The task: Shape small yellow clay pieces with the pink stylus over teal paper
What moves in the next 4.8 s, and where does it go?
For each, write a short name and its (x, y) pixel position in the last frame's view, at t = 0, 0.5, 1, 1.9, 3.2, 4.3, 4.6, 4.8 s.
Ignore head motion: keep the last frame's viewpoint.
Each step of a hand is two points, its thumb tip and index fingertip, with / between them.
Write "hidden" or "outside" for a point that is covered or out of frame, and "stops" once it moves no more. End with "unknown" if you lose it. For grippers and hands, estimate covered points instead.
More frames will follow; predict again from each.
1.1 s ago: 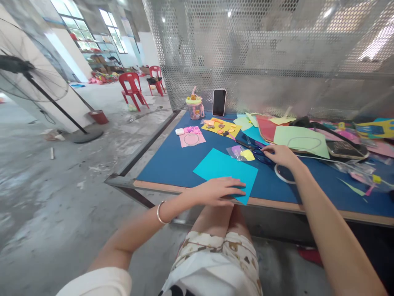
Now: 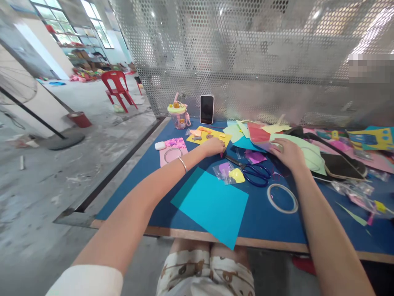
small yellow clay piece: hidden hidden hidden (236, 175) (228, 178) stops
left hand: (220, 151)/(220, 152) (223, 144)/(223, 143) (221, 150)/(223, 150) (215, 193)/(221, 183) (217, 205)/(222, 202) stops
right hand: (271, 149)/(270, 144) (269, 150)/(271, 147) (265, 154)/(267, 150) (256, 154)/(242, 146) (250, 157)/(237, 141) (251, 158)/(237, 144) stops

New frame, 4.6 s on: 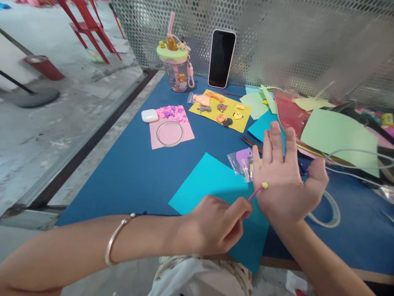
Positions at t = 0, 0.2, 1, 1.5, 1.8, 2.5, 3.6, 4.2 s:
small yellow clay piece: (265, 186) (264, 186) (264, 186) (262, 187) (262, 187) (261, 186) (258, 193) (257, 195)
pink stylus: (251, 197) (252, 199) (258, 193) (255, 202) (253, 207) (248, 221) (231, 220) (232, 217)
left hand: (237, 219)/(247, 219) (238, 221)/(249, 221) (239, 220)/(259, 197) (240, 218)/(258, 193) (239, 218)/(258, 192) (243, 215)/(250, 211) (250, 221)/(245, 216) (248, 217)/(239, 213)
right hand: (323, 157)/(295, 129) (322, 157)/(294, 129) (321, 160)/(298, 131) (319, 161)/(297, 133) (319, 160)/(297, 133) (309, 152)/(275, 134) (308, 164)/(280, 143) (310, 166)/(282, 142)

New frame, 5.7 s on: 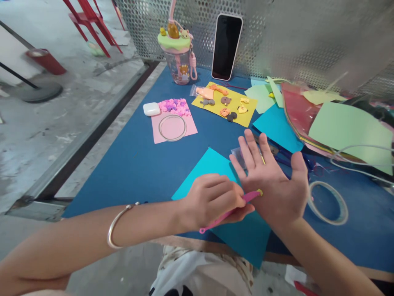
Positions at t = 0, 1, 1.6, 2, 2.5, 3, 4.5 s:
pink stylus: (231, 212) (231, 213) (230, 212) (230, 199) (227, 195) (227, 191) (225, 203)
left hand: (254, 210)/(243, 207) (255, 213)/(245, 210) (254, 211)/(243, 208) (250, 199)/(256, 192) (256, 204)/(261, 196) (254, 197)/(260, 195) (253, 205)/(261, 203)
right hand: (303, 150)/(266, 133) (302, 150)/(259, 132) (301, 150)/(257, 133) (305, 148)/(260, 130) (297, 148)/(253, 131) stops

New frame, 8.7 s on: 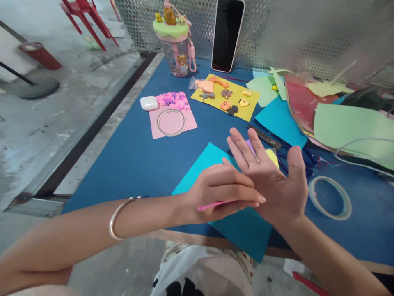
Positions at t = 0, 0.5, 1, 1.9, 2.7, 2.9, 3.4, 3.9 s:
pink stylus: (222, 203) (223, 197) (225, 193) stops
left hand: (259, 208)/(264, 205) (257, 203)/(263, 202) (255, 197)/(260, 196) (256, 199)/(262, 197) (256, 198)/(263, 197) (255, 199)/(262, 198) (255, 197)/(262, 196) (255, 200)/(263, 199)

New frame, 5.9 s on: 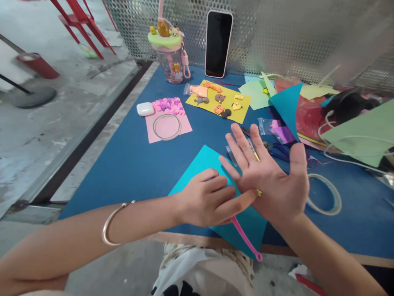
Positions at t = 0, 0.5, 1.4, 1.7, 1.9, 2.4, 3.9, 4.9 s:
small yellow clay piece: (259, 192) (255, 193) (250, 189) (250, 190) (251, 190) (260, 188) hidden hidden
pink stylus: (239, 228) (238, 236) (220, 215) (221, 213) (222, 212) (234, 215) (221, 178) (212, 146)
clear bag of yellow clay: (263, 157) (263, 157) (263, 157) (263, 157) (263, 157) (263, 157) (263, 157) (294, 155)
left hand: (243, 209)/(256, 193) (243, 205)/(255, 203) (250, 209)/(250, 207) (249, 208)/(248, 206) (247, 205)/(248, 207) (243, 201)/(258, 182) (230, 174)/(233, 168) (208, 149)/(218, 146)
right hand: (305, 142)/(256, 122) (302, 143)/(252, 124) (297, 145)/(255, 126) (297, 145)/(255, 127) (297, 146)/(255, 125) (308, 142)/(267, 122) (235, 159)/(219, 162) (239, 168)/(235, 150)

